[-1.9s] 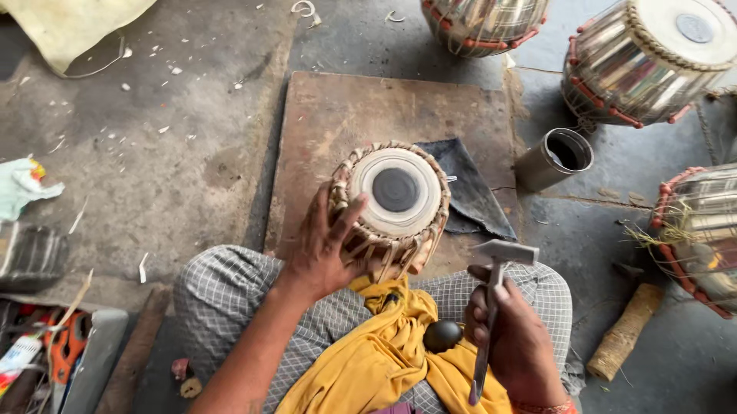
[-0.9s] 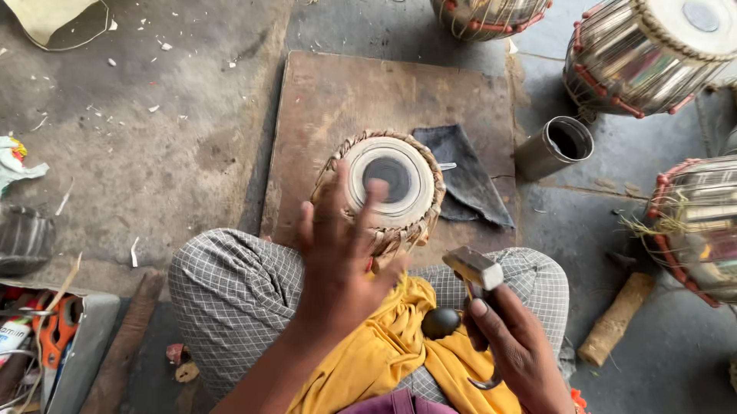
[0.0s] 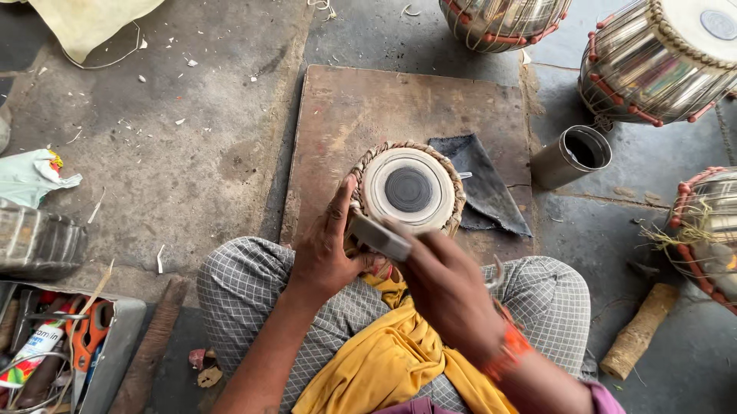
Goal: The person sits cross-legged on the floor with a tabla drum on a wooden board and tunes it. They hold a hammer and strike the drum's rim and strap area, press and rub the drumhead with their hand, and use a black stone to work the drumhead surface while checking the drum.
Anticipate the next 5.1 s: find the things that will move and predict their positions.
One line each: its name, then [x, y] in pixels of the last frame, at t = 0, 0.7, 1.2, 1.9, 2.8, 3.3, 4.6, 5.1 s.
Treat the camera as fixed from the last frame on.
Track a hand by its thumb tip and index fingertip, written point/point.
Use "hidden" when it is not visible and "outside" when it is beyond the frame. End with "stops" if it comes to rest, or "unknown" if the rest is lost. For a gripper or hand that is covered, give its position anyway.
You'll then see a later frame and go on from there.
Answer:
metal tuning hammer: [409, 253] [511, 288] [471, 333] [465, 295] [505, 276] [482, 256] [506, 218] [495, 218]
left hand: [386, 263]/[343, 185] [432, 268]/[412, 204] [398, 272]/[379, 194] [421, 223]/[434, 183] [434, 246]/[425, 191] [432, 257]/[435, 200] [425, 268]/[396, 199] [411, 258]/[359, 180]
right hand: [394, 264]/[389, 218] [518, 281]/[502, 268] [466, 333]/[451, 321] [472, 309]/[470, 286] [507, 293]/[500, 275] [477, 273]/[481, 246] [501, 225]/[498, 207] [485, 222]/[485, 204]

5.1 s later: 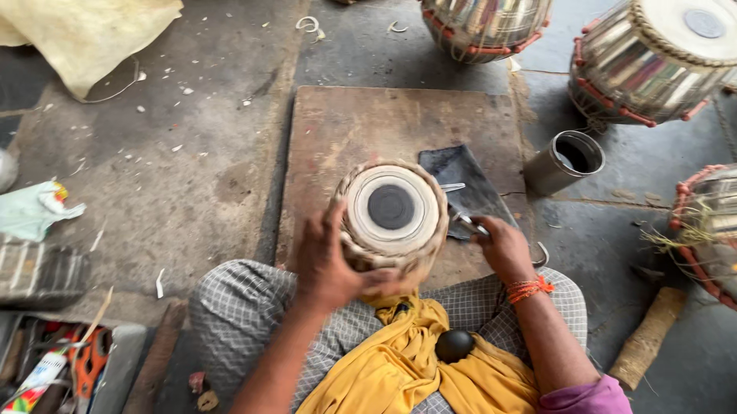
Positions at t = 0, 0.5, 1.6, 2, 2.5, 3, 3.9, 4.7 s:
small wooden tabla drum: [390, 221] [396, 220] [404, 202] [410, 215] [408, 215] [411, 212] [414, 213] [410, 219]
metal tuning hammer: [481, 230] [537, 230] [452, 306] [508, 295] [515, 297] [503, 278] [516, 291] [490, 342]
left hand: [392, 277]/[336, 201] [394, 284]/[400, 238] [408, 240]/[392, 187] [433, 275]/[427, 218] [429, 281]/[428, 221] [431, 270]/[439, 222] [409, 280]/[386, 213] [425, 286]/[422, 234]
right hand: [472, 235]/[471, 216] [530, 242]/[523, 230] [452, 318]/[457, 307] [506, 311]/[499, 304] [501, 304]/[497, 299] [506, 298]/[503, 275] [519, 304]/[512, 286] [485, 346]/[473, 340]

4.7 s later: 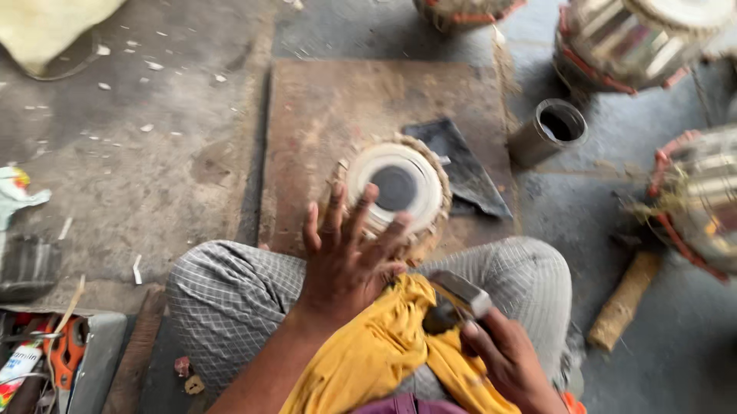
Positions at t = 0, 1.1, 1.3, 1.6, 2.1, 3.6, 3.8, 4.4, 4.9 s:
small wooden tabla drum: [389, 198] [394, 190] [396, 190] [397, 191] [396, 189] [389, 197] [390, 199] [389, 193] [380, 175]
metal tuning hammer: [470, 317] [497, 269] [499, 267] [481, 265] [471, 267] [479, 299] [493, 291] [465, 286] [435, 260]
left hand: [405, 266]/[402, 213] [408, 242]/[404, 194] [421, 255]/[422, 201] [429, 263]/[426, 202] [425, 269]/[416, 201] [404, 272]/[373, 209] [388, 260]/[359, 192] [416, 244]/[421, 201] [402, 206]/[404, 162]
right hand: [465, 322]/[453, 316] [490, 285]/[474, 273] [499, 286]/[483, 268] [491, 291]/[489, 273] [470, 282]/[474, 256] [469, 304]/[473, 306] [490, 300]/[479, 299] [469, 299]/[464, 288] [436, 278]/[444, 278]

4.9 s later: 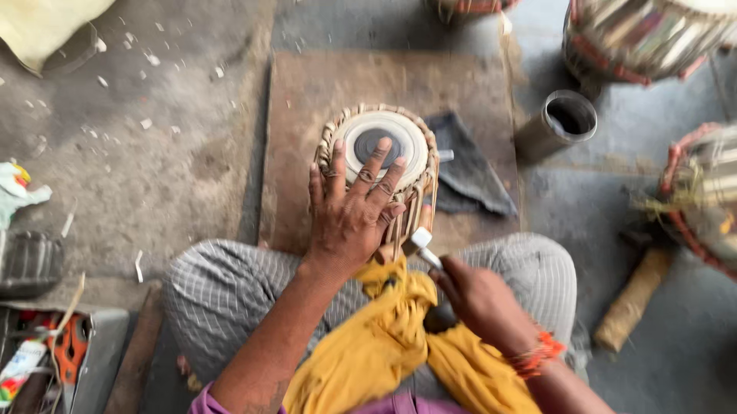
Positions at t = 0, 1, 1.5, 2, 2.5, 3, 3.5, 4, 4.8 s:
small wooden tabla drum: [377, 173] [387, 197] [383, 202] [389, 201] [385, 201] [379, 187] [380, 202] stops
metal tuning hammer: [433, 259] [488, 275] [477, 309] [483, 297] [468, 285] [446, 259] [519, 280] [472, 265] [487, 270]
left hand: [400, 205]/[401, 160] [395, 276]/[368, 215] [393, 269]/[339, 206] [434, 284]/[383, 222] [427, 253]/[425, 206] [409, 230]/[410, 185] [412, 266]/[417, 211] [419, 259]/[399, 203] [430, 272]/[421, 207]
right hand: [434, 277]/[443, 277] [485, 289]/[486, 289] [472, 308]/[461, 308] [481, 306]/[468, 302] [476, 303]/[473, 287] [451, 278]/[452, 265] [512, 297]/[509, 282] [474, 283]/[476, 256] [484, 289]/[484, 269]

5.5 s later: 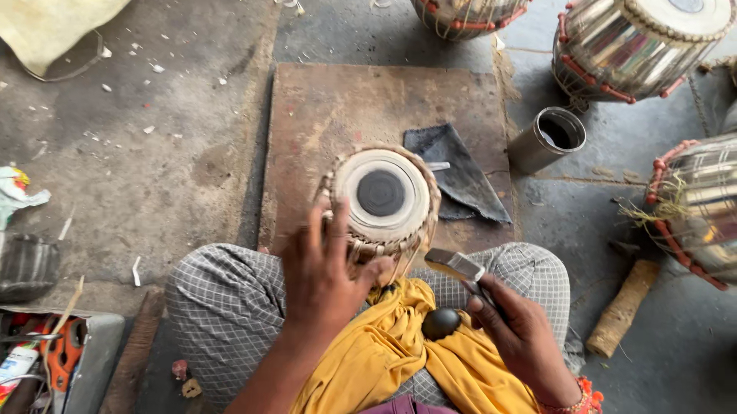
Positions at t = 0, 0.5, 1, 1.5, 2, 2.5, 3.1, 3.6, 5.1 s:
small wooden tabla drum: [379, 205] [379, 206] [380, 206] [362, 177] [374, 202] stops
metal tuning hammer: [474, 287] [475, 293] [480, 286] [504, 259] [463, 272] [484, 262] [496, 254] [473, 255] [500, 253]
left hand: [389, 262]/[338, 191] [431, 276]/[421, 208] [403, 291]/[374, 225] [394, 194]/[388, 155] [408, 241]/[409, 201] [423, 278]/[407, 213] [431, 273]/[426, 210] [415, 269]/[408, 208] [401, 253]/[413, 206]
right hand: [472, 303]/[473, 280] [469, 300]/[462, 295] [476, 293]/[457, 290] [494, 268]/[474, 256] [449, 287]/[460, 287] [473, 280]/[473, 264] [495, 276]/[488, 264] [472, 274]/[472, 251] [492, 269]/[489, 255]

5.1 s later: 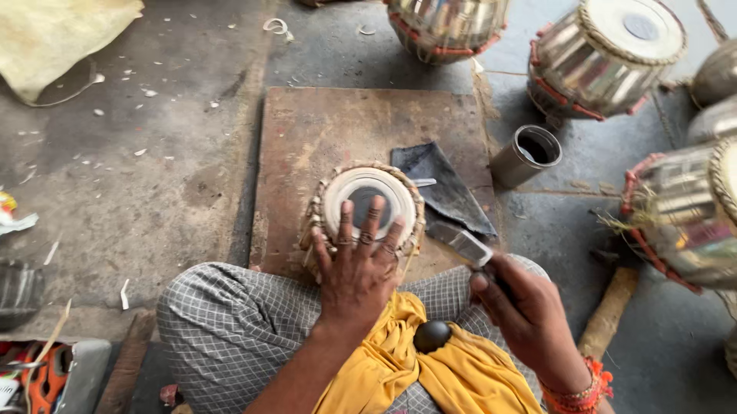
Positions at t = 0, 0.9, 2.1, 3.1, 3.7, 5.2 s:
metal tuning hammer: [481, 262] [458, 212] [465, 220] stops
smooth black stone: [431, 336] [431, 336] [331, 347] [313, 280] hidden hidden
left hand: [391, 267]/[401, 221] [367, 278]/[337, 199] [348, 337]/[354, 315] [315, 249]/[311, 249] [371, 154]/[382, 147] [402, 174]/[409, 170]
right hand: [479, 280]/[476, 267] [459, 216]/[457, 206] [369, 262]/[368, 212] [386, 274]/[388, 219] [382, 294]/[425, 205] [376, 279]/[431, 201]

